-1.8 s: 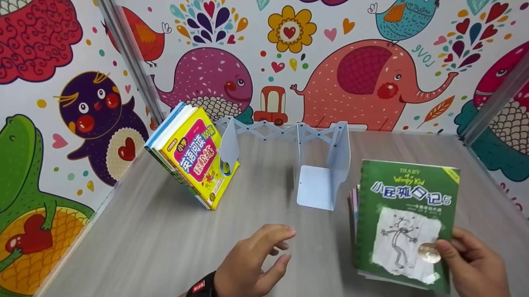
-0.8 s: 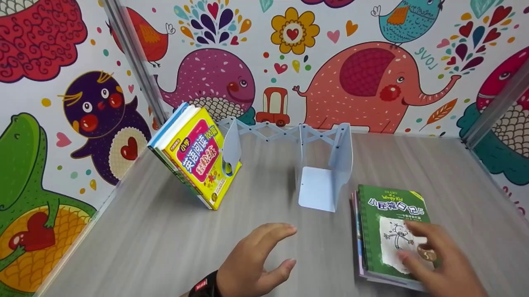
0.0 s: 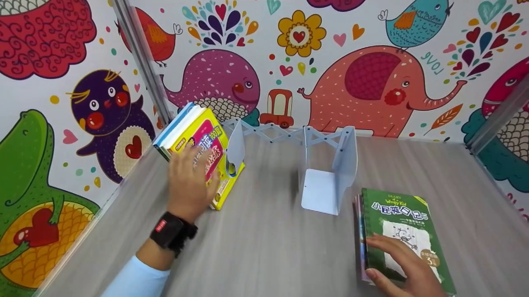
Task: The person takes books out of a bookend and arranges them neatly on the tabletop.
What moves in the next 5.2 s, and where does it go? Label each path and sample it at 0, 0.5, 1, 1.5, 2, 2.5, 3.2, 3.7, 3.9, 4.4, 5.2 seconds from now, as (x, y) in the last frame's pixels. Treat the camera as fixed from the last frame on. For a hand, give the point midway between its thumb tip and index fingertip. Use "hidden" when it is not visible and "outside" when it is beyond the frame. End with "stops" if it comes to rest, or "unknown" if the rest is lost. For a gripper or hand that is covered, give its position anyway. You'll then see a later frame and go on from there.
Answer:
yellow English reading book: (207, 157) (208, 157) (212, 158) (216, 160) (209, 172) (240, 211) (305, 254) (306, 245) (302, 255) stops
left hand: (214, 164) (183, 145) (191, 151) (203, 170) (193, 195) (204, 229) (259, 224) (262, 211) (265, 215) (274, 225) (237, 182)
right hand: (363, 257) (365, 262) (365, 265) (366, 267) (368, 267) (362, 266) unknown

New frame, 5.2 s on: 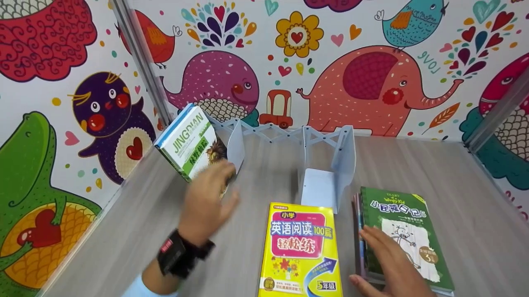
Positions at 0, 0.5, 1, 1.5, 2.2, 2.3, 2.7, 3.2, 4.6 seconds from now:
white and green JINGDIAN book: (198, 154) (198, 154) (206, 156) (209, 159) (205, 186) (210, 196) (271, 249) (300, 261) (303, 250)
left hand: (237, 181) (174, 145) (182, 151) (190, 173) (176, 196) (179, 203) (225, 237) (252, 242) (260, 220)
right hand: (349, 256) (346, 262) (346, 265) (347, 265) (352, 262) (351, 262) (343, 268) (342, 287) (344, 262)

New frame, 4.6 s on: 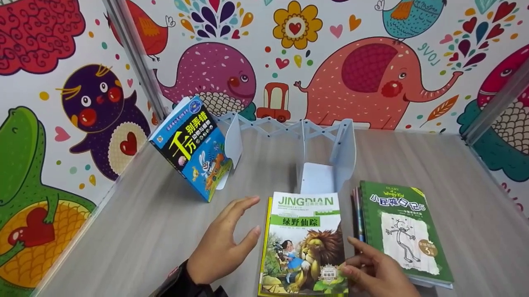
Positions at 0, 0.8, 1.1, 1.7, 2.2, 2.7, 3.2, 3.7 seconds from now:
blue and black book with rabbit cover: (193, 150) (193, 150) (193, 150) (200, 150) (200, 151) (201, 155) (219, 204) (276, 248)
left hand: (260, 216) (236, 187) (198, 152) (167, 137) (175, 143) (176, 167) (180, 202) (216, 213)
right hand: (344, 257) (357, 247) (358, 248) (365, 242) (360, 242) (356, 247) (355, 248) (337, 261)

